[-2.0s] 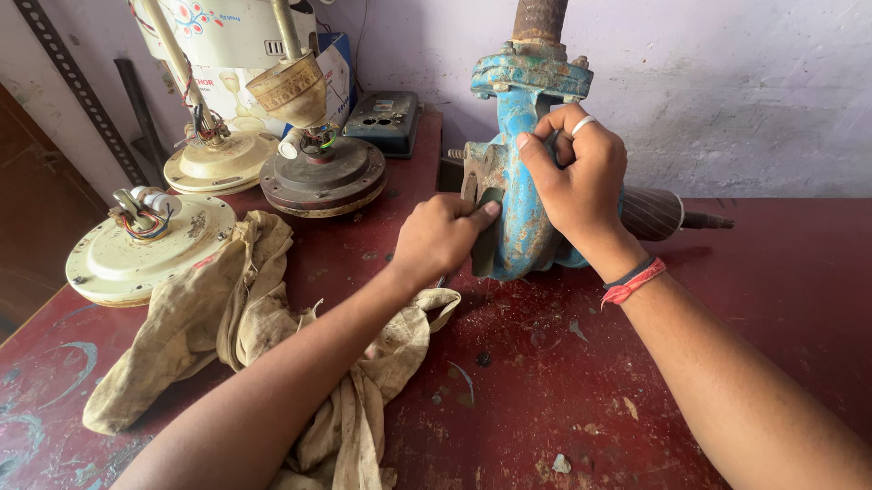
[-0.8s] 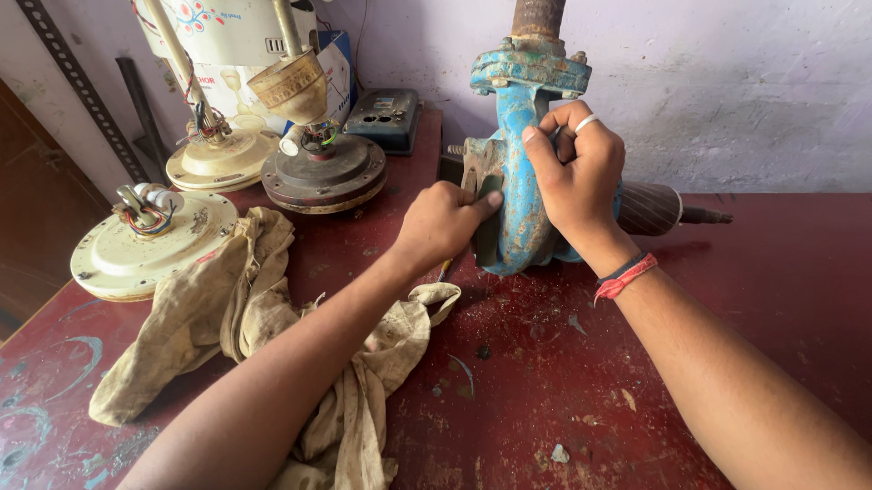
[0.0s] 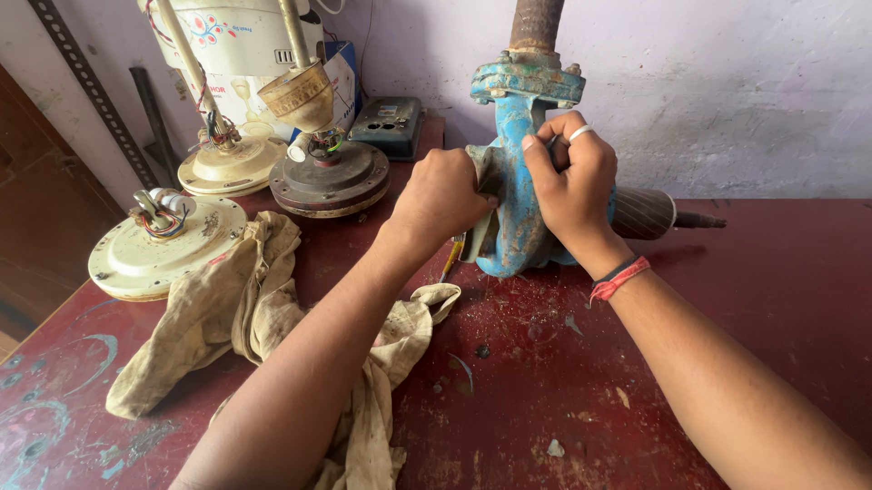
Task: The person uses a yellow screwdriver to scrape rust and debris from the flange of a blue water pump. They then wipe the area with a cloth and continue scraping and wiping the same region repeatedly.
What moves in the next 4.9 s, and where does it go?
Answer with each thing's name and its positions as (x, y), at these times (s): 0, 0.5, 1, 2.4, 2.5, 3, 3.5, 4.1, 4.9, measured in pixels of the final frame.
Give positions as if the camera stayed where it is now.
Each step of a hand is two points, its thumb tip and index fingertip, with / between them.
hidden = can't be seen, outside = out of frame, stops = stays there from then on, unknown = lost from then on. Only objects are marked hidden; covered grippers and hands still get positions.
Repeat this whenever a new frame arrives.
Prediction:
dark sandpaper strip: (478, 229) (491, 230) (487, 222) (482, 244) (490, 222) (483, 238) (478, 243) (482, 238) (390, 243)
left hand: (492, 204)/(468, 193) (493, 202)/(473, 216) (493, 199)/(485, 195) (493, 204)/(472, 219) (492, 178)/(475, 202) (500, 198)/(478, 217) (496, 198)/(475, 213) (499, 190)/(474, 211) (424, 223)/(403, 224)

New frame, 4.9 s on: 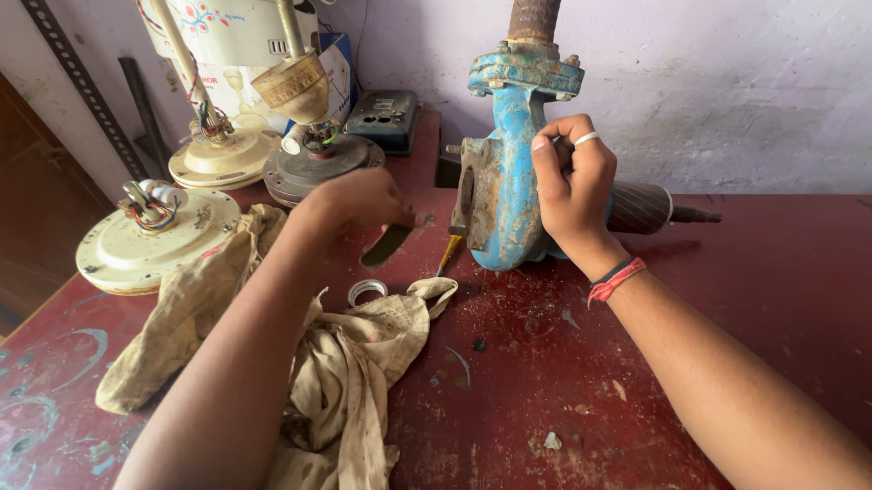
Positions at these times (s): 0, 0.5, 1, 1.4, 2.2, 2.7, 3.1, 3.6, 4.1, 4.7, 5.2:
dark sandpaper strip: (387, 244) (405, 288) (404, 279) (402, 269) stops
yellow screwdriver: (447, 255) (430, 208) (413, 162) (470, 94) (520, 124) (512, 125) (477, 139) (486, 131) (489, 129) (494, 125) (483, 133)
left hand: (421, 224)/(400, 225) (453, 259)/(435, 253) (402, 174)/(398, 188) (454, 144)/(457, 159) (454, 200)/(452, 199) (458, 208)/(456, 201) stops
right hand: (541, 136)/(545, 144) (540, 138)/(542, 146) (539, 136)/(543, 145) (500, 132)/(499, 139) (515, 140)/(518, 130) (507, 146)/(513, 126) (478, 162)/(496, 141) (486, 158)/(508, 145) (485, 148)/(508, 134) (488, 141)/(511, 131) (477, 151)/(502, 139)

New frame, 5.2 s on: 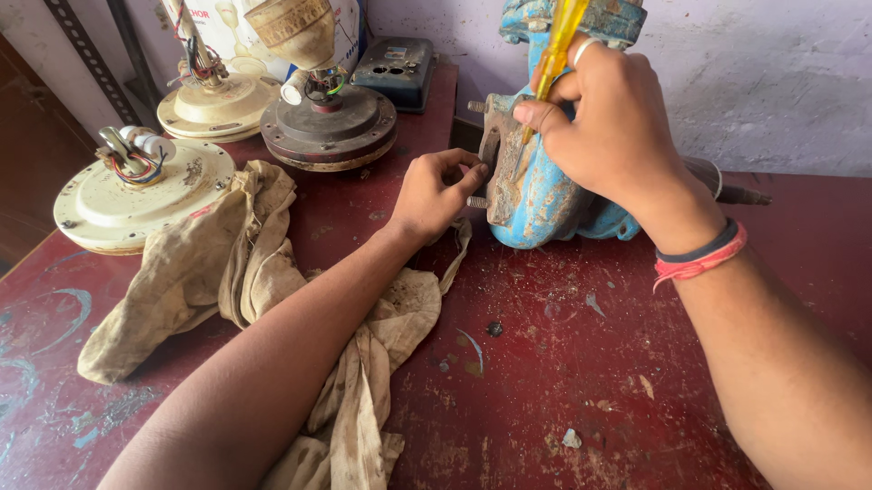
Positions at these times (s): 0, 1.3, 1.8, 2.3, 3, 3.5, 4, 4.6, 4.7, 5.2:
yellow screwdriver: (550, 65) (542, 66) (546, 69) (532, 68) (505, 74) (440, 57) (439, 75) (437, 80) (428, 76) (437, 77)
left hand: (484, 170)/(480, 169) (485, 170)/(480, 172) (486, 170)/(481, 172) (484, 170)/(481, 171) (523, 156)/(512, 141) (503, 134)/(490, 127) (504, 146)/(486, 142) stops
right hand: (516, 103)/(549, 89) (518, 113)/(531, 92) (511, 109)/(526, 100) (507, 116)/(525, 98) (499, 124)/(518, 90) (563, 67)/(570, 85) stops

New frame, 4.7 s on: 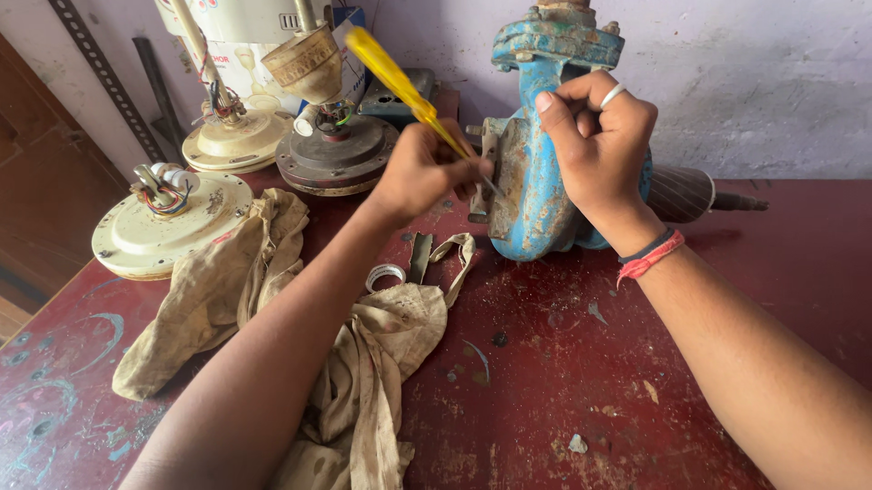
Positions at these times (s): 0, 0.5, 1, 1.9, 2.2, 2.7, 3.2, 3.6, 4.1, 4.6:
yellow screwdriver: (422, 109) (430, 109) (441, 117) (441, 116) (440, 115) (418, 104) (441, 113) (403, 91) (440, 119) (404, 82)
left hand: (495, 170)/(478, 168) (494, 170)/(474, 167) (502, 179)/(481, 175) (499, 173)/(478, 166) (497, 176)/(479, 172) (491, 167)/(473, 166) (493, 177)/(473, 170) (468, 151)/(454, 151) (494, 174)/(480, 174) (483, 150)/(464, 150)

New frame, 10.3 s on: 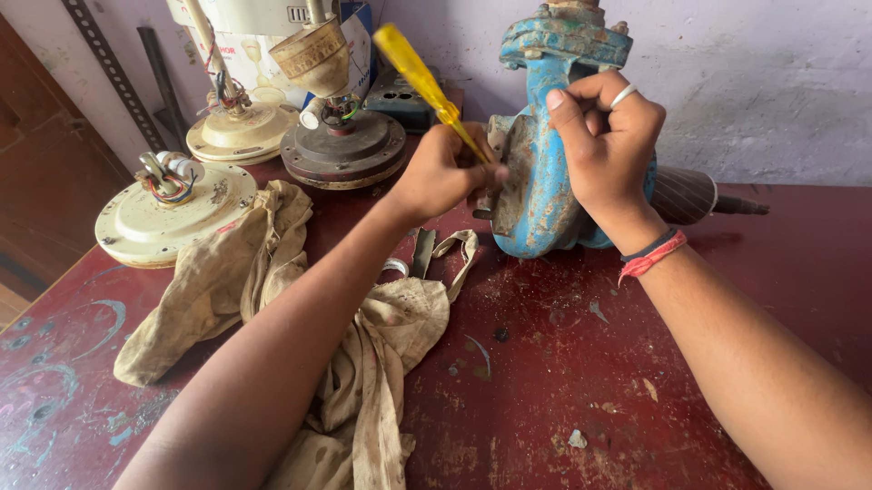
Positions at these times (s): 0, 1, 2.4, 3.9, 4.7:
yellow screwdriver: (446, 112) (382, 132) (550, 74) (533, 75) (528, 89)
left hand: (505, 172)/(484, 168) (442, 148)/(435, 154) (453, 166)/(447, 165) (464, 183)/(460, 189) (468, 183)/(464, 188)
right hand: (554, 91)/(561, 108) (551, 90)/(559, 112) (531, 121)/(534, 68) (508, 113)/(539, 77) (509, 135)/(525, 116)

